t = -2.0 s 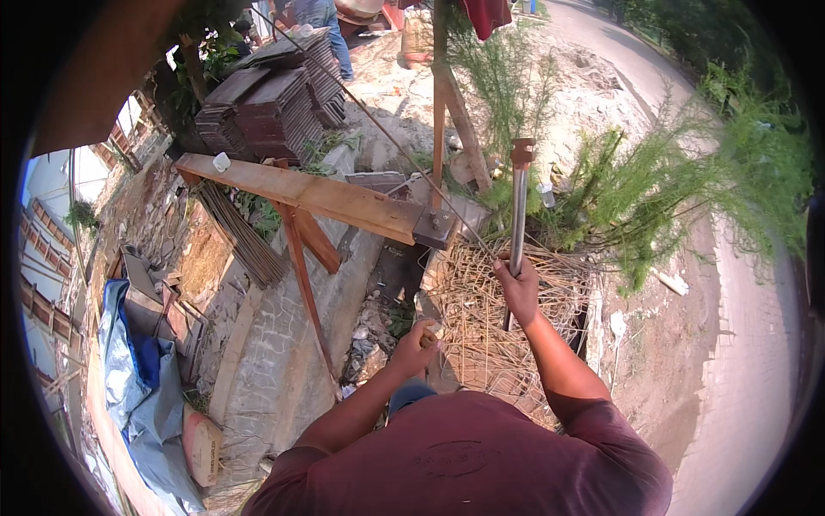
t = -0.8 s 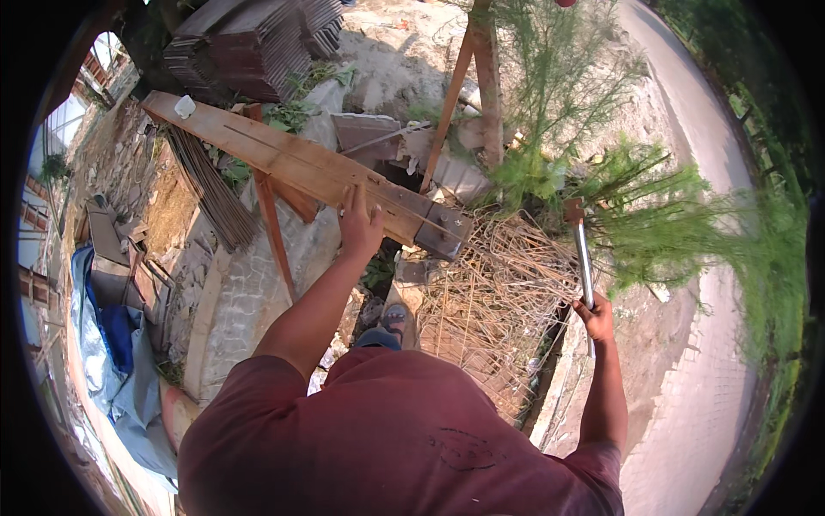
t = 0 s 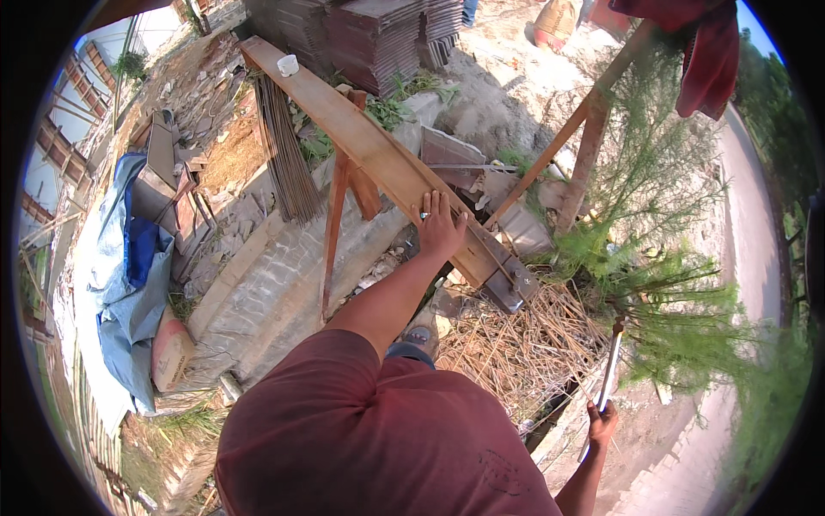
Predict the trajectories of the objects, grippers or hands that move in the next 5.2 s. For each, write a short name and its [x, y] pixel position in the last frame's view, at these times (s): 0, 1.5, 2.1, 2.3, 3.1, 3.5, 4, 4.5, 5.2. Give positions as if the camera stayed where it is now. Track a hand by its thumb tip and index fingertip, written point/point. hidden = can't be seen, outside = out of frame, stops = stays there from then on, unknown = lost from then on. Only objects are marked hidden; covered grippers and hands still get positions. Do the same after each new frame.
steel rebar bending wrench: [608, 381] [576, 285] [575, 289] [568, 282] [576, 278] [576, 280] [572, 297] [581, 296] [572, 324]
thin rusty rebar rod: [462, 222] [496, 274] [497, 278] [487, 273] [503, 274] [503, 269] [500, 259] [510, 260] [489, 313]
left hand: [462, 216]/[443, 193] [453, 214]/[436, 189] [454, 214]/[436, 188] [451, 210]/[431, 183] [557, 336]/[569, 342] [550, 335]/[559, 340] [519, 331]/[524, 339] [515, 493]/[519, 494] [350, 442]/[347, 439]
right hand: [592, 404]/[597, 410] [591, 274]/[598, 275] [589, 285]/[589, 280] [584, 283]/[584, 276] [594, 277]/[593, 271] [593, 279]/[594, 277] [583, 301]/[586, 299] [596, 304]/[598, 303] [568, 336]/[587, 335]

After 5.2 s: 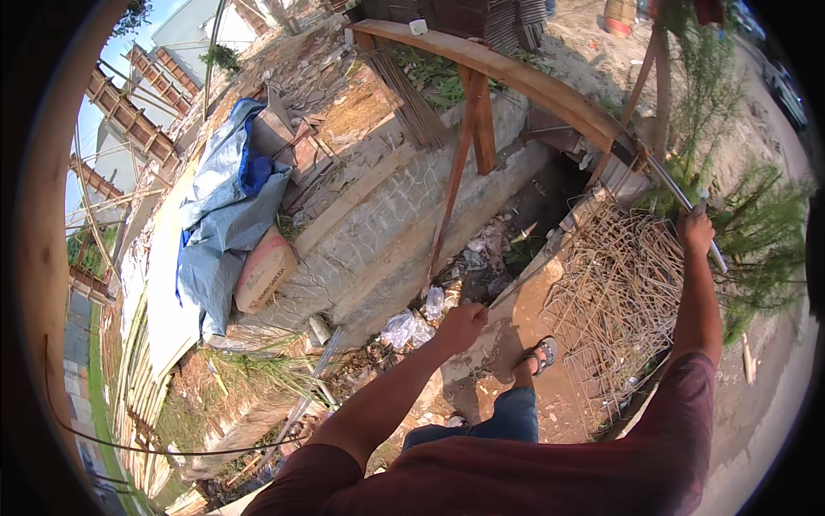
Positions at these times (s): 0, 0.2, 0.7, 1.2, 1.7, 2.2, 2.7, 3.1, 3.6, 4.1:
steel rebar bending wrench: [682, 200] [671, 194] [672, 207] [645, 216] [655, 218] [715, 114] [679, 106] [681, 156] [673, 177] [675, 188]
thin rusty rebar rod: [624, 135] [624, 128] [612, 133] [609, 142] [612, 133] [610, 41] [580, 72] [598, 111] [612, 155] [617, 142]
left hand: [488, 317]/[482, 321] [462, 299]/[454, 303] [444, 303]/[437, 310] [401, 227]/[395, 234] [537, 220]/[525, 226] [520, 171]/[511, 188] [495, 188]/[493, 209] [516, 200]/[510, 216] [514, 195]/[507, 207] [545, 150]/[542, 165]
right hand: [682, 211]/[696, 213] [682, 216]/[692, 229] [686, 231]/[692, 253] [650, 249]/[646, 283] [664, 246]/[665, 269] [709, 171]/[713, 177] [695, 151]/[698, 166] [692, 204]/[696, 211] [682, 218]/[689, 229] [678, 226]/[685, 239]

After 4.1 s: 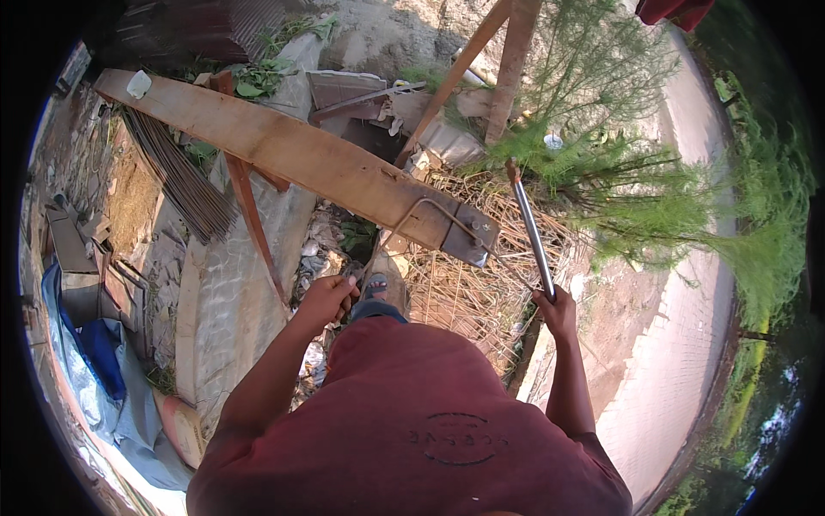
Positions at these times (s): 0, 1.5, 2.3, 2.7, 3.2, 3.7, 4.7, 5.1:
steel rebar bending wrench: [532, 232] [547, 234] [545, 222] [544, 217] [543, 218] [539, 215] [542, 248] [533, 284]
thin rusty rebar rod: [447, 214] [449, 226] [455, 222] [454, 220] [454, 218] [433, 177] [465, 262] [471, 261]
left hand: [351, 280]/[354, 297] [385, 241]/[381, 262] [385, 233]/[382, 255] [385, 230]/[380, 252] [387, 228]/[380, 251] [346, 290]/[331, 269] [446, 427]/[451, 428] [378, 406]/[368, 407]
right hand: [537, 293]/[546, 302] [585, 194]/[585, 191] [581, 200]/[581, 197] [580, 195]/[579, 191] [580, 200]/[580, 196] [580, 226]/[582, 223] [575, 275]/[577, 269] [544, 307]/[561, 305]

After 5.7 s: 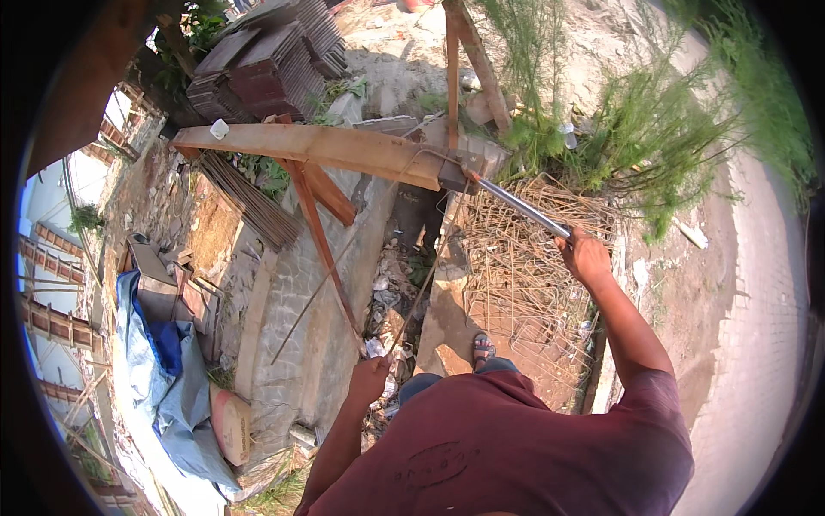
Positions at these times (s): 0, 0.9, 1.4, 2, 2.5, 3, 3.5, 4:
steel rebar bending wrench: [526, 210] [527, 223] [527, 219] [549, 214] [516, 200] [547, 149] [508, 165] [525, 145]
thin rusty rebar rod: [442, 155] [433, 160] [438, 154] [444, 154] [444, 134] [217, 87] outside [320, 141]
left hand: [390, 358]/[385, 370] [355, 325]/[368, 348] [393, 289]/[400, 300] [401, 280]/[397, 285] [385, 287]/[384, 299] [285, 219]/[305, 234] [265, 207]/[298, 196] [332, 178]/[342, 179]
right hand: [557, 239]/[577, 241] [556, 258]/[566, 280] [550, 262]/[569, 274] [556, 278]/[563, 284] [526, 263]/[527, 263] [510, 207]/[508, 202] [476, 220]/[475, 220] [536, 183]/[548, 189]

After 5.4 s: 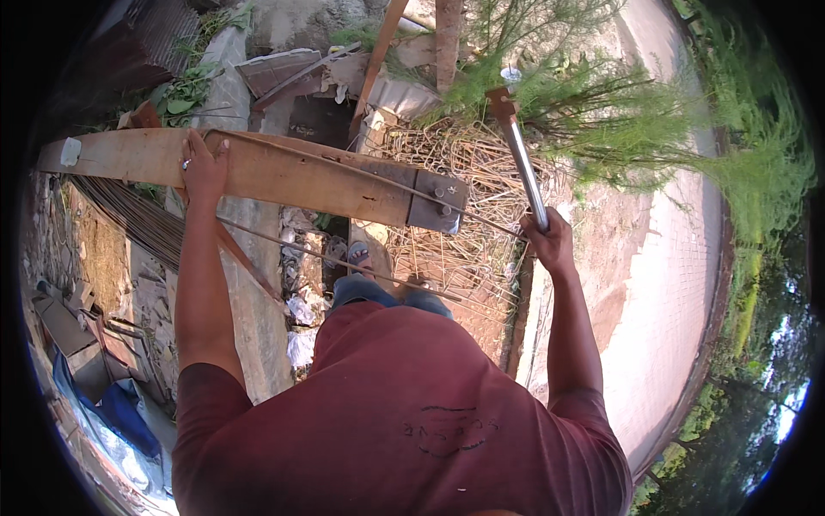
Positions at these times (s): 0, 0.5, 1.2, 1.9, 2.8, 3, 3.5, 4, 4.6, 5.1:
steel rebar bending wrench: [523, 165] [504, 175] [557, 138] [473, 196] [595, 97] [533, 159] [498, 156] [495, 167] [541, 209] [524, 159]
thin rusty rebar rod: [197, 157] [202, 162] hidden [129, 287] hidden [120, 158] [190, 161] [201, 151] [193, 153] [186, 156]
left hand: [226, 143]/[194, 131] [202, 147]/[181, 138] unknown
right hand: [523, 221]/[534, 223] [529, 218]/[538, 220] [538, 194]/[545, 196] [449, 225]/[452, 221] [556, 155]/[559, 148] [532, 204]/[534, 194] [504, 213]/[512, 216] [495, 220]/[506, 222] [567, 213]/[580, 213] [547, 139]/[546, 137]

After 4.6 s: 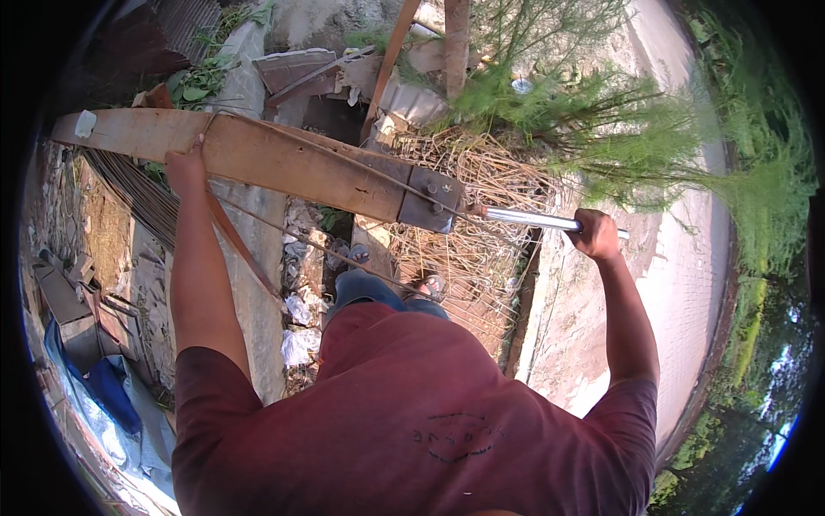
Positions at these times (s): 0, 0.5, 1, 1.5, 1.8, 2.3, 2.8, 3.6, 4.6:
steel rebar bending wrench: [541, 221] [526, 169] [514, 167] [515, 169] [523, 195] [489, 272] [493, 259] [479, 272] [468, 233]
left hand: [202, 137]/[180, 156] [196, 138]/[177, 157] [196, 138]/[177, 159] [194, 138]/[173, 157] [194, 135]/[171, 154] [197, 134]/[172, 151] [203, 128]/[177, 145] [200, 132]/[174, 150] [193, 133]/[185, 138]
right hand: [568, 226]/[582, 226] [550, 149]/[549, 147] [529, 137]/[532, 137] [549, 129]/[552, 127] [574, 177]/[573, 174] [540, 323]/[542, 327] [540, 304]/[543, 301] [522, 317]/[525, 320] [458, 301]/[461, 306]

